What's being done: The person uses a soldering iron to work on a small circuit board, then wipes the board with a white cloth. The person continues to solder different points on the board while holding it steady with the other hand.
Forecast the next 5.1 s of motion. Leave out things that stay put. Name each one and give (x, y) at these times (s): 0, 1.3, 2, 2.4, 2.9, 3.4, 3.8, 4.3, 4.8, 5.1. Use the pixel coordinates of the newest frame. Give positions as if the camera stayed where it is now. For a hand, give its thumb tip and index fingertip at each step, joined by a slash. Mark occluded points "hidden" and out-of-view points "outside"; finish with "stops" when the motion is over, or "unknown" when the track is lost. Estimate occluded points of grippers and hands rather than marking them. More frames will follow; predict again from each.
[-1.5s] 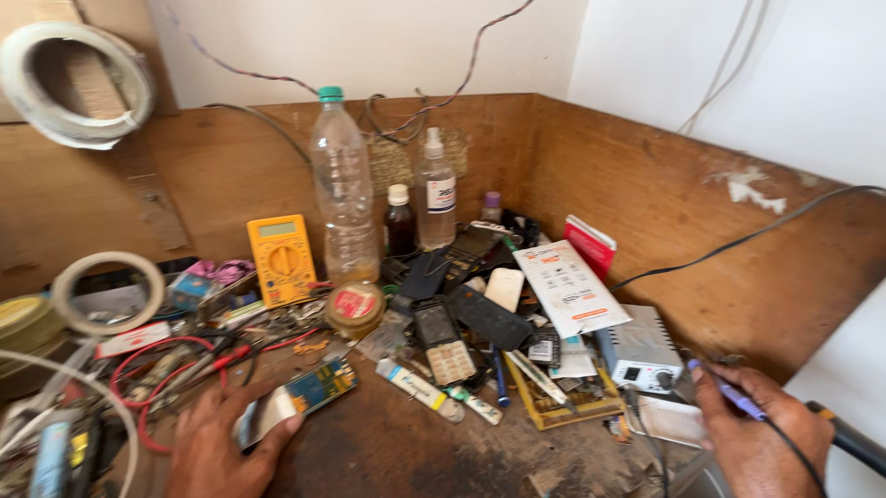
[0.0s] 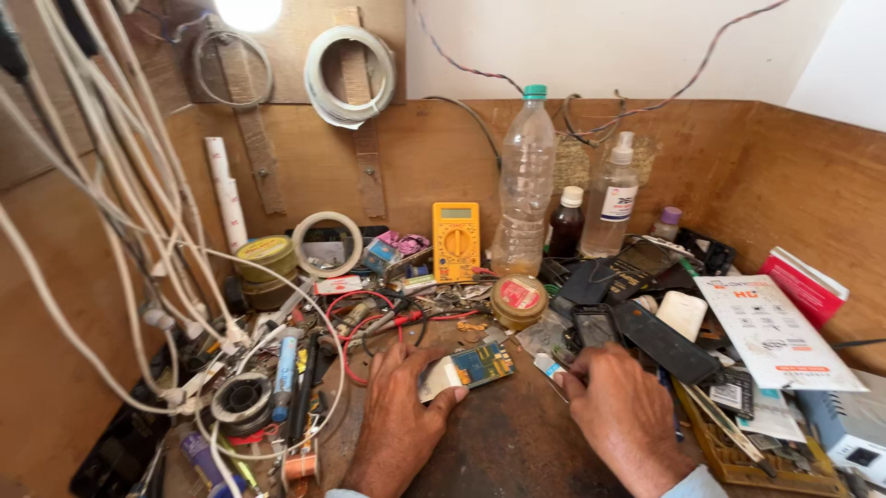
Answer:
small blue phone circuit board with screen: (471, 368) (451, 359) (438, 358) (433, 359) (432, 360) (431, 360) (431, 361) (426, 362) stops
white tube with blue and yellow label: (556, 372) (479, 353) (467, 355) (463, 353) (463, 354) (462, 358) (463, 361) (462, 354) (455, 358) (455, 364)
left hand: (460, 392)/(443, 346) (452, 381)/(438, 341) (440, 380)/(427, 339) (436, 381)/(421, 344) (433, 382)/(421, 342) (432, 384)/(419, 341) (433, 384)/(420, 340) (427, 386)/(413, 345) (422, 381)/(407, 343) (419, 383)/(406, 346)
right hand: (561, 380)/(580, 381) (474, 353)/(477, 340) (463, 356)/(463, 345) (459, 353)/(460, 339) (457, 355)/(458, 343) (458, 358)/(458, 346) (458, 362)/(459, 348) (455, 356)/(456, 344) (447, 357)/(450, 347) (444, 364)/(451, 357)

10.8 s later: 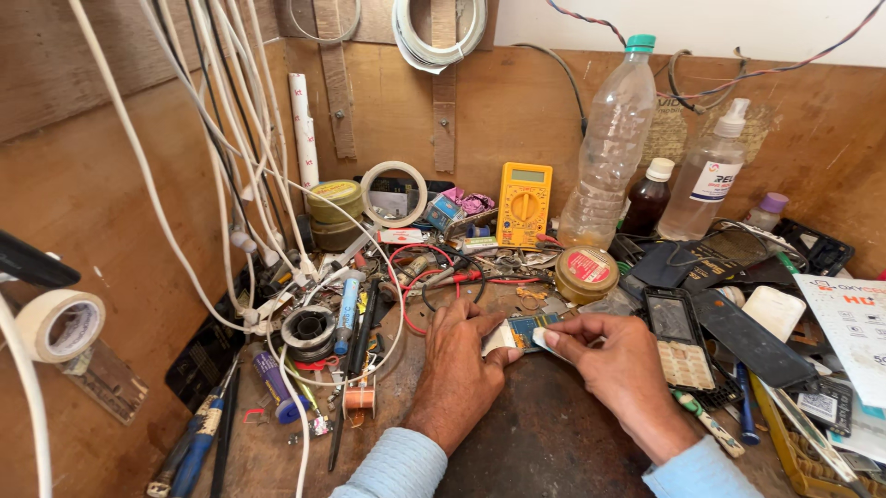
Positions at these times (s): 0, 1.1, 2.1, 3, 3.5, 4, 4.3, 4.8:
small blue phone circuit board with screen: (521, 333) (513, 335) (505, 342) (508, 342) (510, 342) (515, 343) stops
white tube with blue and yellow label: (547, 340) (537, 351) (531, 339) (533, 349) (534, 353) (537, 355) (535, 353) (537, 347)

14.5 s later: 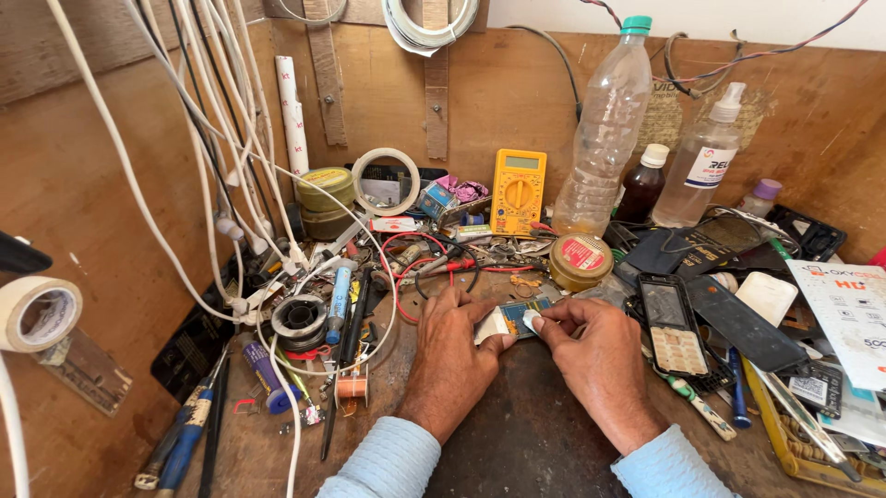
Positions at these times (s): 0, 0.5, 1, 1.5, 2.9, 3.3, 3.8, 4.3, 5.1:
small blue phone circuit board with screen: (512, 320) (515, 320) (522, 320) (517, 322) (505, 332) (488, 338) (493, 337) (509, 344) (494, 350)
purple-handled soldering iron: hidden hidden hidden hidden hidden hidden outside (853, 495) (521, 359)
white tube with blue and yellow label: (534, 321) (539, 320) (545, 323) (534, 328) (588, 325) (610, 367) stops
left hand: (507, 341)/(493, 303) (513, 342)/(499, 300) (521, 321)/(509, 305) (514, 324)/(502, 306) (489, 333)/(480, 314) (481, 337)/(474, 316) (484, 338)/(474, 316) (500, 340)/(491, 317) (522, 367)/(544, 361)
right hand: (535, 323)/(547, 321) (549, 322)/(559, 318) (559, 325)/(571, 321) (541, 330)/(556, 327) (589, 324)/(604, 316) outside outside outside (662, 388)/(665, 378)

